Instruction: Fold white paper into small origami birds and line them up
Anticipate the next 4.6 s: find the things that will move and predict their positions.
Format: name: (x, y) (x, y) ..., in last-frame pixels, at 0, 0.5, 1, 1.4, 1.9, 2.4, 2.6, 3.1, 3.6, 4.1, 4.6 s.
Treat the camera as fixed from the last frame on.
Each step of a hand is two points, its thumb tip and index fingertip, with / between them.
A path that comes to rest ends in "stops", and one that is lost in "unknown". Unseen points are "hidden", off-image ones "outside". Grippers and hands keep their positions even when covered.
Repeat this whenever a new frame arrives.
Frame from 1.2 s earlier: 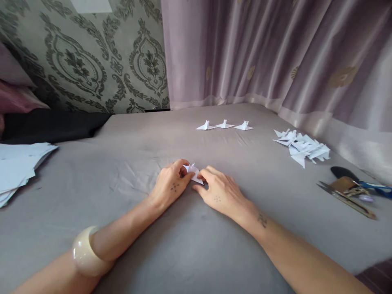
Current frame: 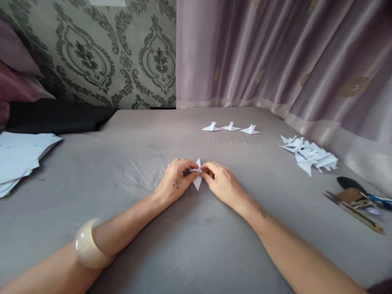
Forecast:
left hand: (197, 172)/(198, 170) (197, 172)/(199, 172) (198, 171)/(202, 176) (198, 172)/(201, 172) (199, 171)/(203, 173) (200, 172)/(203, 172) (200, 172)/(203, 173) (201, 172)/(204, 175) (201, 172)/(206, 176) (200, 170)/(204, 174) (197, 173)/(201, 164)
right hand: (203, 173)/(200, 173) (203, 175)/(201, 175) (200, 169)/(200, 174) (202, 168)/(200, 174) (202, 172)/(204, 174) (203, 170)/(206, 173) (204, 172)/(206, 174) (204, 173)/(210, 175) (205, 173)/(212, 175) (204, 172)/(203, 174) (213, 171)/(207, 169)

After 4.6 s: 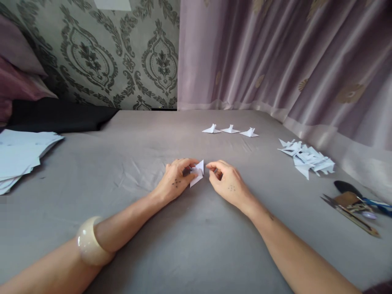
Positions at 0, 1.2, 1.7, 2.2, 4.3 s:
white origami bird: (198, 172) (192, 174) (190, 142) (190, 133) (193, 131)
left hand: (197, 174)/(200, 165) (191, 170)/(197, 158) (176, 153)/(172, 142) (174, 152)/(172, 144) unknown
right hand: (212, 172)/(207, 170) (198, 173)/(198, 179) (194, 143)/(194, 147) (193, 136)/(192, 138) (214, 181)/(208, 182)

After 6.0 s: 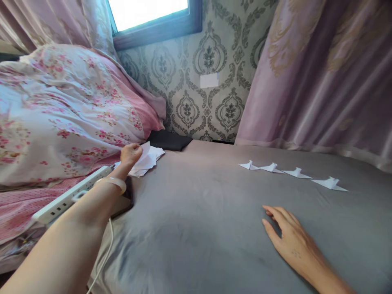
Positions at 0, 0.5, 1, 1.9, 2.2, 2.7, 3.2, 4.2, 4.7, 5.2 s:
white square paper sheet: hidden (243, 198) (270, 211) (258, 214) stops
right hand: (266, 220)/(264, 210) (282, 210)/(268, 214) (283, 215)/(274, 211) (279, 226)/(274, 235) (274, 216)/(277, 231) (272, 217)/(280, 231) stops

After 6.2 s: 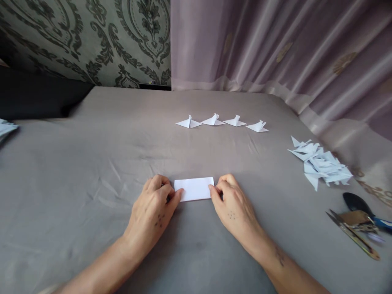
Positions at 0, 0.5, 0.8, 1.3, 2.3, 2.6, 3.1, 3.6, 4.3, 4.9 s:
white square paper sheet: (194, 189) (194, 189) (194, 189) (198, 189) (186, 190) (185, 189) (190, 192) (196, 192) (191, 194) (183, 195)
left hand: (180, 191)/(171, 204) (180, 190)/(172, 204) (180, 190)/(172, 202) (182, 199)/(195, 194) (175, 196)/(184, 188) (173, 198)/(185, 191) (172, 199)/(186, 199) (184, 205)/(186, 193) (187, 199)/(187, 192) (180, 189)/(183, 184)
right hand: (212, 186)/(217, 197) (213, 185)/(217, 197) (212, 185)/(217, 196) (215, 185)/(219, 191) (181, 199)/(191, 194) (179, 200)/(191, 191) (203, 202)/(201, 192) (228, 202)/(213, 188) (209, 188)/(202, 190) (195, 191)/(194, 199)

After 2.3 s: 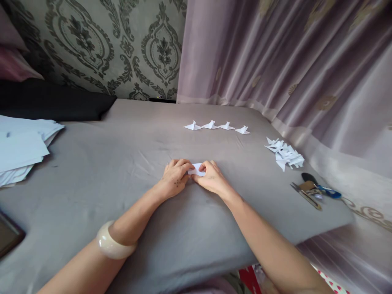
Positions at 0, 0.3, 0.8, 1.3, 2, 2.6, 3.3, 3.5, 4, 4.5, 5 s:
white square paper sheet: (196, 170) (195, 169) (199, 171) (203, 170) (203, 165) (200, 163) (196, 163) (198, 162) (198, 165) stops
left hand: (189, 174)/(194, 169) (188, 174)/(196, 171) (188, 174)/(197, 176) (196, 178)/(197, 172) (201, 167)/(200, 166) (199, 157)/(198, 159) (185, 149)/(184, 146) (186, 155)/(185, 147) (192, 169)/(198, 168) (192, 169)/(197, 169) (192, 168)/(192, 176)
right hand: (193, 175)/(200, 172) (192, 176)/(199, 171) (208, 177)/(206, 171) (226, 176)/(215, 167) (214, 161)/(209, 164) (207, 159)/(206, 165) (204, 162)/(202, 155) (206, 161)/(203, 156) (208, 167)/(200, 165) (208, 171)/(200, 166) (204, 167)/(207, 177)

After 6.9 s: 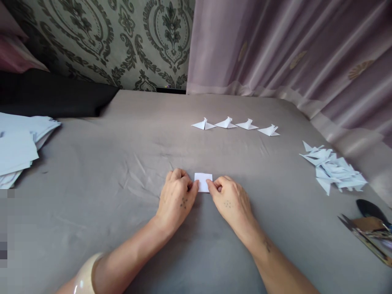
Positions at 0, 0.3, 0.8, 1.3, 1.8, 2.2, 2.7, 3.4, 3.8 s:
left hand: (196, 182)/(192, 192) (196, 182)/(192, 192) (196, 182)/(191, 191) (198, 185)/(203, 181) (192, 190)/(203, 184) (191, 191)/(203, 190) (204, 195)/(202, 190) (197, 195)/(199, 194) (195, 194)/(199, 194)
right hand: (210, 182)/(214, 192) (210, 182)/(214, 192) (210, 182)/(215, 191) (208, 188)/(203, 188) (198, 189)/(202, 183) (210, 195)/(202, 187) (221, 188)/(210, 180) (216, 194)/(207, 195) (214, 196)/(210, 190)

